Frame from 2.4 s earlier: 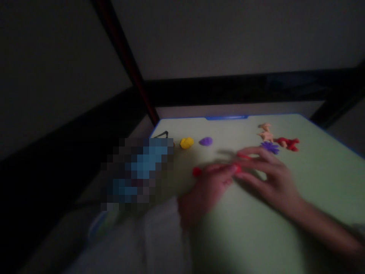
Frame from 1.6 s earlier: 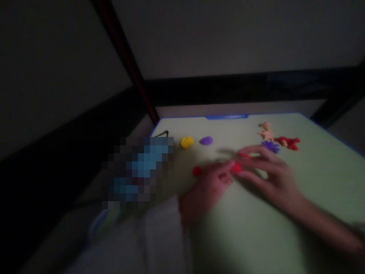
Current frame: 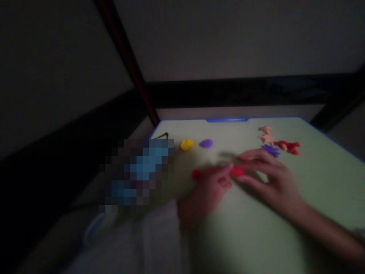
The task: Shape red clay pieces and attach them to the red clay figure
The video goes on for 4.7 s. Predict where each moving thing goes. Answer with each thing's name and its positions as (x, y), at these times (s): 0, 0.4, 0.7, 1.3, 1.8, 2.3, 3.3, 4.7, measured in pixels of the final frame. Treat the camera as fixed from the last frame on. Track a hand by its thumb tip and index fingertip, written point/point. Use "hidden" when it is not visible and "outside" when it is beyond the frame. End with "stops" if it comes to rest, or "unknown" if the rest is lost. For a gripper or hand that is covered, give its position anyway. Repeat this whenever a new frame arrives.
left hand: (233, 166)/(231, 173) (232, 165)/(230, 172) (235, 168)/(233, 173) (235, 167)/(234, 173) (237, 170)/(236, 175) (238, 172)/(236, 177) (230, 165)/(229, 174) (237, 170)/(236, 175)

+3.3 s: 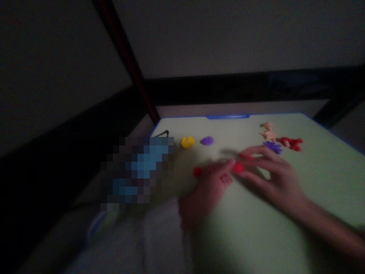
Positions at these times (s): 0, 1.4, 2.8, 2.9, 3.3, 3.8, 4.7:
left hand: (232, 162)/(231, 171) (239, 167)/(237, 172) (236, 165)/(236, 171) (234, 163)/(233, 170) (233, 163)/(232, 168) (234, 162)/(234, 171) (236, 164)/(237, 170)

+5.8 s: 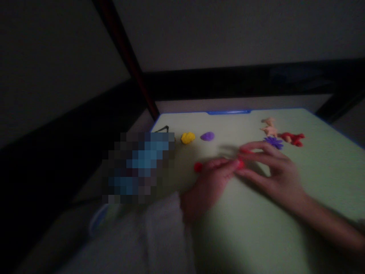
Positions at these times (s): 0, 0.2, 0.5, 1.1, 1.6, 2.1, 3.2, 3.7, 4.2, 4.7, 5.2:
small red clay piece: (240, 164) (239, 163) (241, 163) (240, 163) (239, 163) (240, 163) (241, 163) (240, 164) (241, 162) (248, 155) (242, 157)
right hand: (240, 171)/(236, 158) (242, 168)/(236, 160) (240, 169)/(238, 159) (241, 169)/(237, 159) (240, 169)/(236, 160) (241, 168)/(238, 160) (241, 169)/(235, 161) (243, 169)/(236, 158) (242, 167)/(238, 159) (250, 161)/(239, 158) (242, 163)/(239, 156)

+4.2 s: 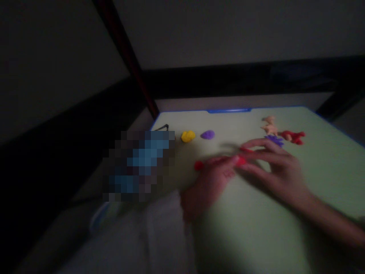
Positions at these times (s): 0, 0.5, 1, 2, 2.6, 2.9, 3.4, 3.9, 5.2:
small red clay piece: (241, 161) (248, 153) (242, 155) (241, 162) (243, 157) (242, 159) (241, 160) stops
right hand: (243, 166)/(238, 157) (250, 160)/(240, 157) (243, 161)/(239, 154) (246, 164)/(242, 160) (246, 163)/(245, 152) (244, 164)/(243, 152) (248, 162)/(246, 158) stops

